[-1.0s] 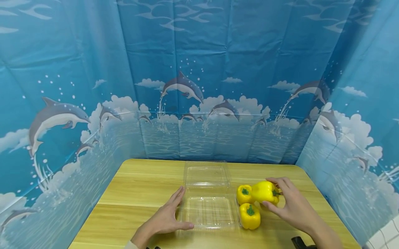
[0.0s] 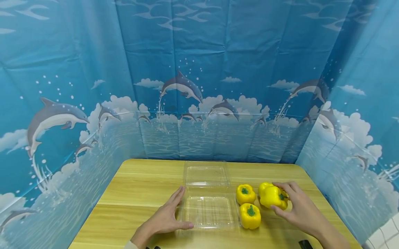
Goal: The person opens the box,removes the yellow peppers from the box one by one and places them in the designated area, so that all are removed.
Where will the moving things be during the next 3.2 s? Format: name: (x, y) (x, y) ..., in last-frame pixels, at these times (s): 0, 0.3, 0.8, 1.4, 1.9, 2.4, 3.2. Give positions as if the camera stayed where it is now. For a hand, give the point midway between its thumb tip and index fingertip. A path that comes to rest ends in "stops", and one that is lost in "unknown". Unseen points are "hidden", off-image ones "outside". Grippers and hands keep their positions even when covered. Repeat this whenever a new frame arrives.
yellow bell pepper: (273, 198) (274, 201) (276, 206) (277, 211) (277, 213) (277, 213) (273, 212)
right hand: (276, 196) (277, 199) (279, 205) (279, 209) stops

